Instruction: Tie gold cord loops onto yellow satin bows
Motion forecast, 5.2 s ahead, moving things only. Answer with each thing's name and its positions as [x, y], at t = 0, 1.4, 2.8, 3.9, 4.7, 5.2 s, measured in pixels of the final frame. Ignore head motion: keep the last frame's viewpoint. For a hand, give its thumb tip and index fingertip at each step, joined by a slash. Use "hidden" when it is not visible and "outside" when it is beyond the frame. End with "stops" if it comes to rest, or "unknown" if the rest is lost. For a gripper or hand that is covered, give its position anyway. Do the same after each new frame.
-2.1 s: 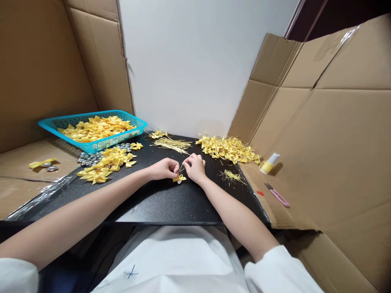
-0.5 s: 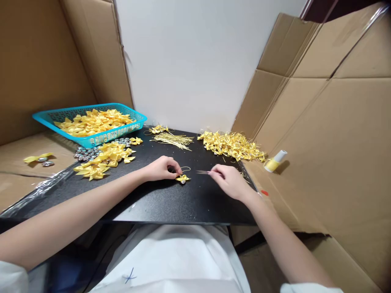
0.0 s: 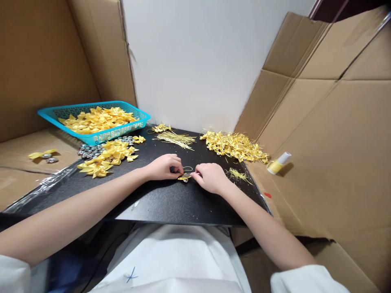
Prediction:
pink thread snips: [195, 174] [195, 176] [194, 175] [194, 174] [195, 171] [233, 161]
left hand: [181, 175]/[181, 177] [181, 175]/[182, 176] [182, 174]/[181, 177] [184, 175]/[182, 178] [184, 173]/[182, 176] [186, 167]/[181, 170]
right hand: [191, 174]/[196, 176] [192, 177]/[198, 178] [194, 175]/[200, 178] [191, 175]/[198, 177] [195, 170]/[201, 174] [229, 159]/[230, 163]

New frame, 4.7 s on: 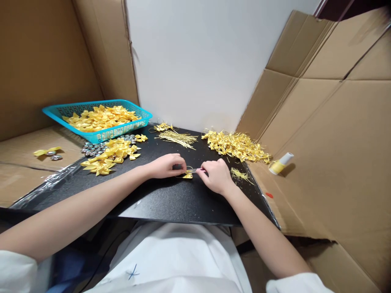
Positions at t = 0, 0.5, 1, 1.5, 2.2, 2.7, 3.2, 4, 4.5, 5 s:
pink thread snips: [199, 170] [237, 161] [284, 188] [303, 196] [303, 196] [303, 196] [303, 196] [303, 196] [287, 184] [223, 170]
left hand: [186, 172]/[184, 175] [188, 166]/[183, 169] [184, 163]/[186, 163] [177, 170]/[187, 164] [175, 161]/[176, 153] [179, 164]/[185, 158] [185, 170]/[197, 163] [190, 170]/[187, 174] stops
right hand: [197, 170]/[203, 174] [231, 158]/[232, 162] [276, 185]/[277, 188] [254, 173]/[254, 170] [187, 171]/[189, 169] [192, 175]/[192, 172] [191, 178]/[190, 175] [252, 178]/[252, 173] [289, 186]/[285, 187] [210, 171]/[215, 172]

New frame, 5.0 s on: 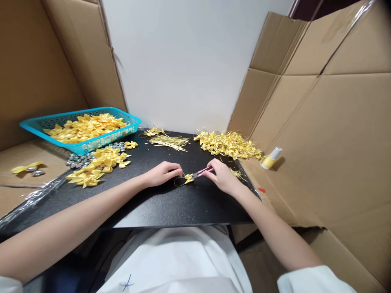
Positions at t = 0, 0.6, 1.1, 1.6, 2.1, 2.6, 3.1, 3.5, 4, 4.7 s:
pink thread snips: [203, 172] [197, 170] [196, 173] [196, 173] [197, 173] [197, 173] [197, 173] [199, 171] [199, 173] [263, 178]
left hand: [183, 171]/[180, 179] [184, 172]/[181, 179] [184, 171]/[181, 178] [184, 171]/[181, 178] [184, 171]/[181, 179] [184, 172]/[180, 179] [184, 171]/[180, 179] [182, 167]/[180, 175] [182, 176]/[178, 176] [182, 166]/[181, 170]
right hand: [203, 172]/[208, 172] [198, 170]/[202, 171] [197, 173]/[201, 173] [198, 172]/[202, 174] [198, 172]/[202, 173] [198, 172]/[202, 174] [198, 173]/[202, 173] [202, 170]/[205, 171] [199, 174]/[204, 175] [260, 172]/[265, 179]

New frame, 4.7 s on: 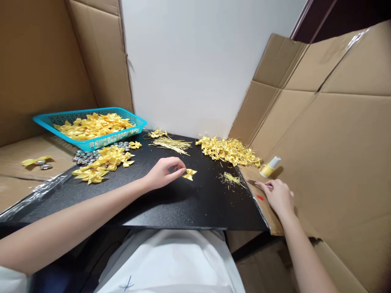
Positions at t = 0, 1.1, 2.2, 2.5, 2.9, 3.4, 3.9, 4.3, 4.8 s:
yellow satin bow with gold cord loop: [189, 173] [180, 179] [184, 181] [186, 176] [186, 176] [182, 175] [184, 180] [185, 176] [186, 177]
left hand: [185, 169]/[183, 172] [180, 169]/[182, 168] [183, 181]/[177, 188] [185, 177]/[179, 185] [183, 178]/[179, 185] [179, 176]/[175, 180] [180, 181]/[177, 185] [180, 177]/[178, 182] [183, 178]/[181, 183]
right hand: [259, 179]/[264, 187] [181, 174]/[183, 179] [185, 178]/[187, 186] [187, 175]/[189, 183] [187, 173]/[188, 183] [188, 172]/[189, 178] [186, 176]/[193, 183] [188, 175]/[193, 181] [189, 175]/[190, 175]

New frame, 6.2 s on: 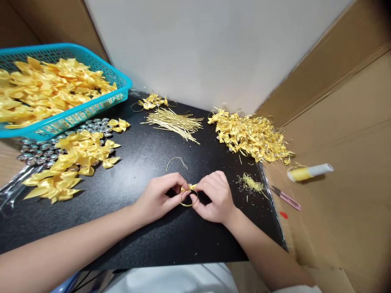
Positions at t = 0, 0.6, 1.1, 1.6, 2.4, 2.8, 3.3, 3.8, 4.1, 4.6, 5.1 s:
yellow satin bow with gold cord loop: [189, 190] [192, 189] [192, 191] [187, 186] [200, 170] [201, 173] [199, 173] [203, 173] stops
pink thread snips: [287, 199] [287, 199] [287, 199] [287, 199] [287, 199] [287, 199] [280, 193] [290, 197] [282, 184] [218, 186] [217, 186]
left hand: [188, 191]/[186, 194] [186, 193]/[190, 198] [189, 193]/[185, 203] [186, 187]/[183, 198] [198, 166]/[196, 177] [197, 168]/[191, 181] [197, 169]/[193, 181] [201, 171]/[194, 184] [202, 173]/[198, 185] [199, 175]/[204, 182] [198, 177]/[206, 182]
right hand: [194, 195]/[196, 196] [195, 189]/[196, 196] [195, 191]/[199, 201] [202, 191]/[202, 194] [206, 164]/[207, 178] [207, 167]/[208, 181] [267, 187]/[268, 182] [289, 195]/[292, 201] [280, 186]/[276, 186] [215, 179]/[217, 178] [213, 180]/[216, 177]

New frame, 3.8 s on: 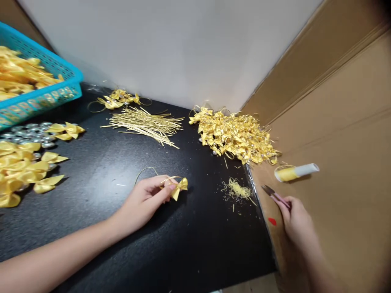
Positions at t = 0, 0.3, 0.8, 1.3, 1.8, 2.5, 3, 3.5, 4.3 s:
pink thread snips: [277, 197] [269, 188] [200, 196] [198, 196] [199, 195] [198, 199] stops
left hand: [176, 185]/[168, 202] [177, 188]/[173, 203] [174, 189]/[180, 198] stops
right hand: [276, 198]/[279, 203] [266, 196]/[262, 193] [191, 195]/[197, 191] [191, 195]/[196, 189] [193, 192]/[196, 183] [192, 195]/[196, 190] stops

